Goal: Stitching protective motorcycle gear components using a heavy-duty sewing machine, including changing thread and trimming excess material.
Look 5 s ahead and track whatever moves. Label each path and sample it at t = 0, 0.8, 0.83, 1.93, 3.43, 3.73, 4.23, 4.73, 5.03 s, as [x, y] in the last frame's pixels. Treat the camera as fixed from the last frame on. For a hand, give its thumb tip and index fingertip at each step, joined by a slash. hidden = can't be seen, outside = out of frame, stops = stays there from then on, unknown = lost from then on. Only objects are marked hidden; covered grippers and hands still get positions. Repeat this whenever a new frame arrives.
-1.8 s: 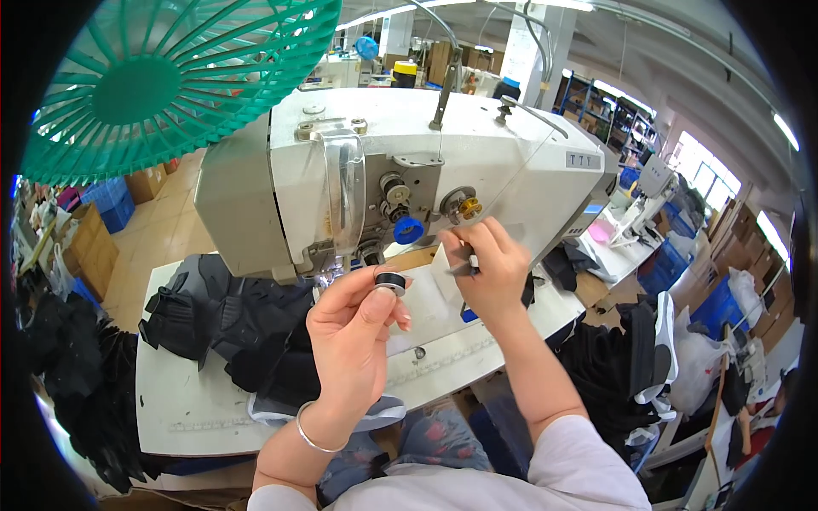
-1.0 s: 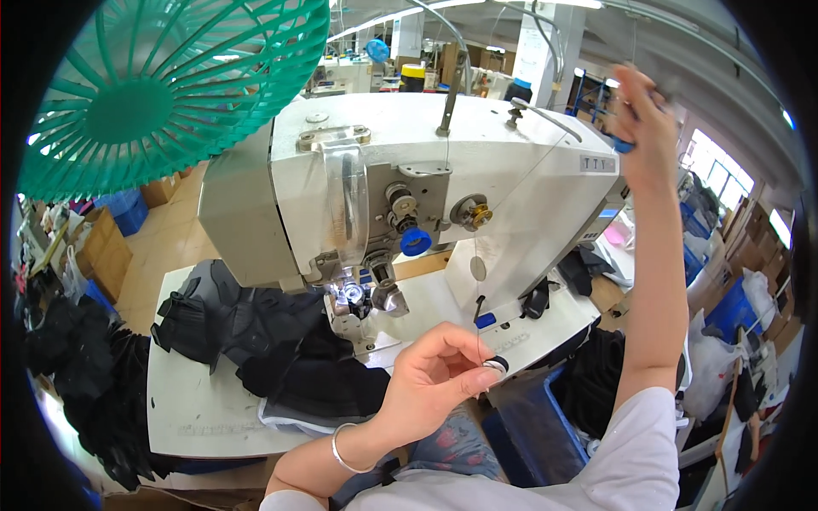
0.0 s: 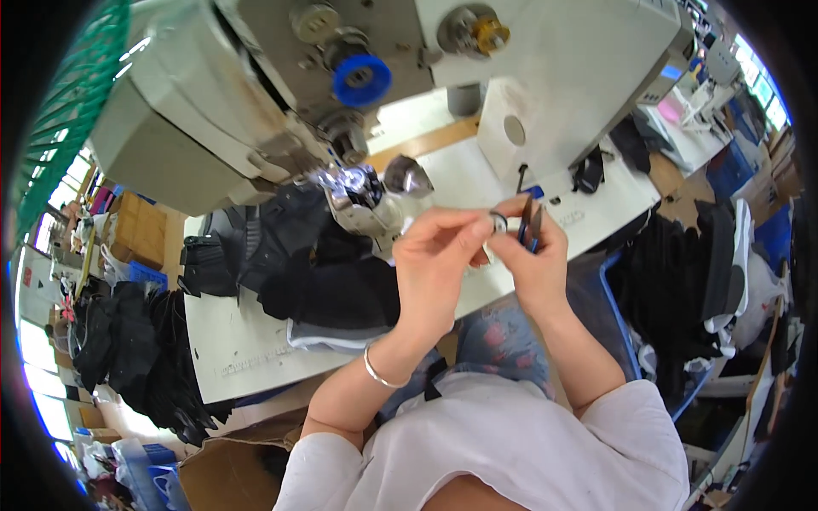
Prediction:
metal bobbin with black thread: [496, 224] [505, 257] [507, 255] [426, 259] hidden hidden hidden hidden hidden
blue-handled thread snips: [530, 225] [548, 254] [552, 253] [489, 247] [438, 223] [558, 157] [658, 106] [697, 88] [674, 105]
black padded protective gear piece: [288, 255] [288, 255] [288, 255] [288, 255] [288, 255] [294, 263] [297, 271] [295, 285] [297, 284]
left hand: [478, 222]/[477, 212] [497, 244]/[491, 236] [507, 240]/[501, 235] [420, 267]/[421, 238] [410, 354]/[424, 344] [282, 205]/[268, 188] [301, 206]/[273, 182] [292, 213]/[263, 189] [288, 218]/[263, 192]
right hand: [490, 235]/[495, 206] [505, 265]/[510, 258] [507, 260]/[513, 253] [444, 263]/[450, 260] [429, 233]/[421, 216] [718, 38]/[720, 41] [701, 72]/[694, 73] [706, 62]/[696, 59] [716, 43]/[716, 46]

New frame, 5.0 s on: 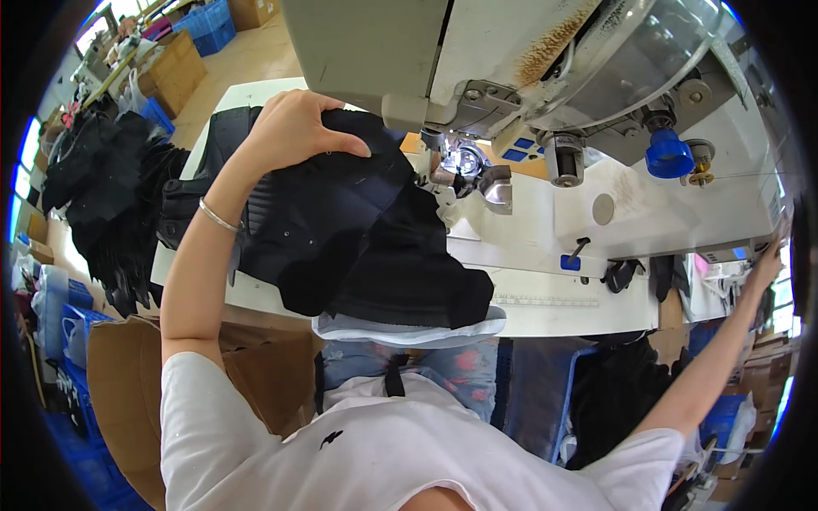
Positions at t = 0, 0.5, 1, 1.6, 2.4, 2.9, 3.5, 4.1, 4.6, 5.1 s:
blue-handled thread snips: [715, 259] [650, 264] [504, 271] [419, 273] [401, 244] [422, 230] [414, 263] [438, 278] [400, 265] [571, 274]
black padded protective gear piece: [322, 217] [317, 253] [319, 258] [320, 261] [326, 268] [323, 276] [320, 275] [313, 277] [319, 274] [322, 267]
left hand: [362, 149]/[345, 106] [370, 185]/[329, 153] [376, 187]/[347, 176] [383, 186]/[362, 185] [384, 187]/[365, 180] [392, 259]/[389, 237] [394, 248]/[387, 245] [387, 255]/[385, 242] [389, 250]/[384, 248] [370, 212]/[360, 179]
right hand: [774, 237]/[772, 239] [762, 252]/[756, 249] [520, 233]/[494, 223] [420, 284]/[436, 258] [402, 260]/[408, 242] [418, 241]/[425, 240] [425, 272]/[430, 257] [443, 286]/[451, 271] [410, 273]/[419, 259] [566, 277]/[578, 264]

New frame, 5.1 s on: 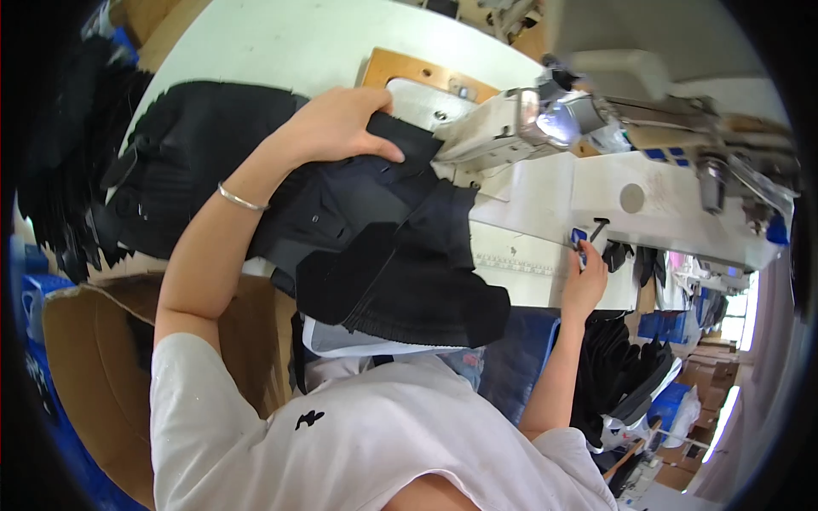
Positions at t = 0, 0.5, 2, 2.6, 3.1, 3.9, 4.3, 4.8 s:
blue-handled thread snips: [579, 252] [598, 271] stops
black padded protective gear piece: [326, 215] [369, 224] [401, 190] [415, 196] [415, 196] [414, 194] [414, 193] [399, 186]
left hand: [389, 153]/[380, 111] [444, 168]/[425, 106] [446, 28]/[434, 9] [462, 27]/[448, 2] [456, 26]/[443, 5] [454, 30]/[446, 9] [457, 31]/[446, 8] [441, 30]/[426, 18]
right hand: [571, 253]/[584, 242] [500, 254]/[574, 209] [636, 225]/[644, 212] [748, 270]/[747, 260] [727, 271]/[723, 260] [723, 270]/[723, 261] [721, 273]/[721, 268] [540, 175]/[555, 142]

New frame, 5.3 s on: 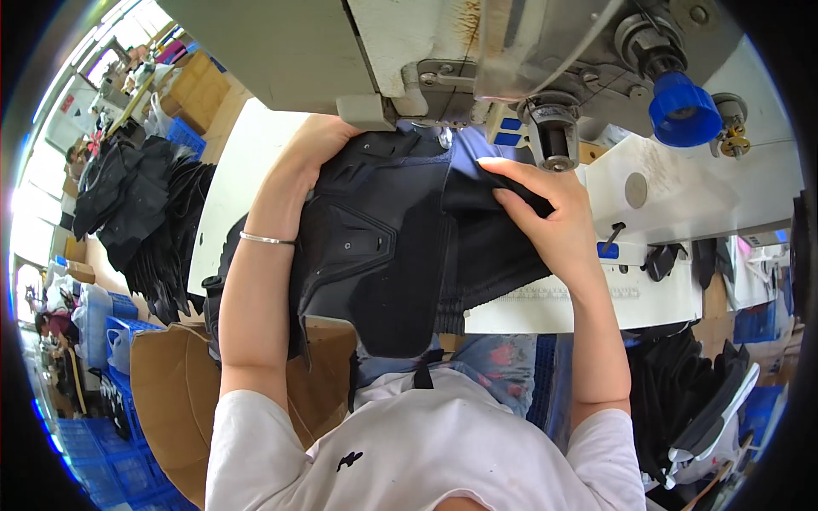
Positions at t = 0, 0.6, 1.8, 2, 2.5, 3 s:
black padded protective gear piece: [364, 236] [377, 245] [385, 240] [383, 231] [381, 231] [376, 219]
left hand: [382, 118]/[382, 115] [374, 110]/[369, 97] [375, 103]/[364, 93] [378, 95]/[364, 83] [374, 129]/[352, 98] [357, 284]/[407, 234]
right hand: [498, 195]/[489, 171] [510, 183]/[501, 162] [514, 172]/[513, 158] [511, 167]/[514, 158] [508, 173]/[521, 160] [495, 183]/[510, 159]

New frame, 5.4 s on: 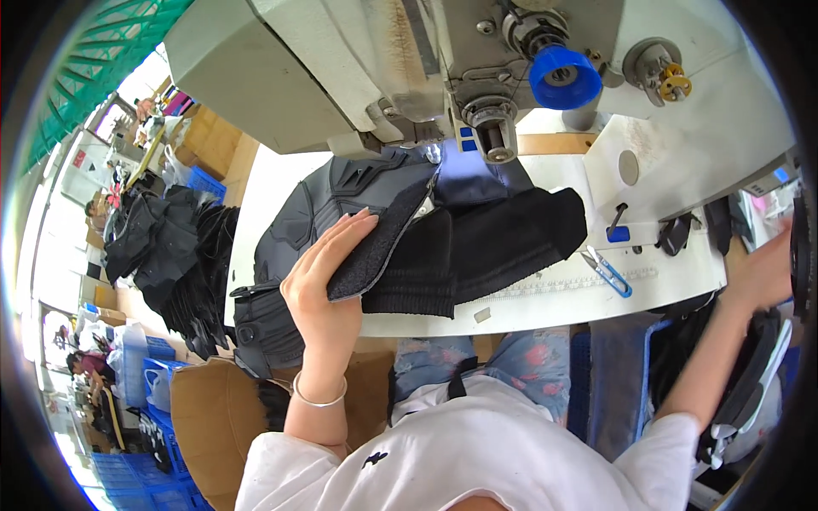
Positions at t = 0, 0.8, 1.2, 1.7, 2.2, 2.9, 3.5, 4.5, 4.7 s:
left hand: [347, 271]/[356, 228] [341, 251]/[367, 199] [343, 227]/[368, 189] [322, 233]/[360, 190] [342, 253]/[396, 209] [375, 273]/[404, 232] [393, 284]/[415, 245] [400, 283]/[416, 251] [397, 287]/[414, 252]
right hand: [721, 241]/[720, 218] [525, 209]/[552, 176] [500, 176]/[507, 201] [472, 191]/[462, 197] [470, 183]/[474, 191] [484, 176]/[476, 167] [486, 177]/[478, 168] [486, 178]/[480, 172] [485, 184]/[483, 175]

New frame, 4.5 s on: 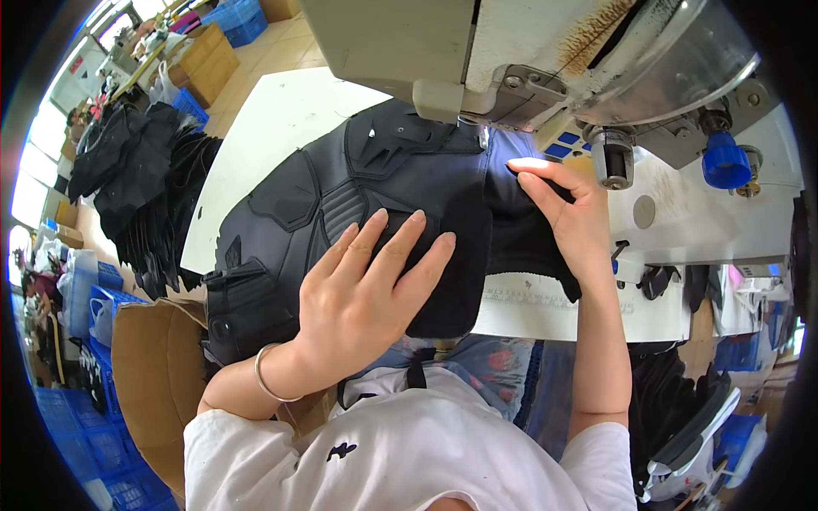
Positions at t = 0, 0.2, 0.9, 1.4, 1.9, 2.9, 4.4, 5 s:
black padded protective gear piece: [381, 220] [379, 220] [381, 214] [379, 214] [382, 221] [391, 213] [390, 211] [383, 198]
left hand: [409, 268]/[440, 236] [403, 270]/[437, 237] [401, 261]/[435, 217] [416, 266]/[448, 223] [433, 268]/[465, 244] [436, 248]/[468, 221] [437, 242]/[466, 218] [440, 226]/[467, 208]
right hand: [522, 180]/[514, 170] [520, 185]/[516, 174] [514, 200]/[506, 171] [512, 197]/[503, 167] [519, 197]/[515, 171] [518, 171]/[539, 162] [531, 168]/[528, 164] [544, 162]/[537, 154]

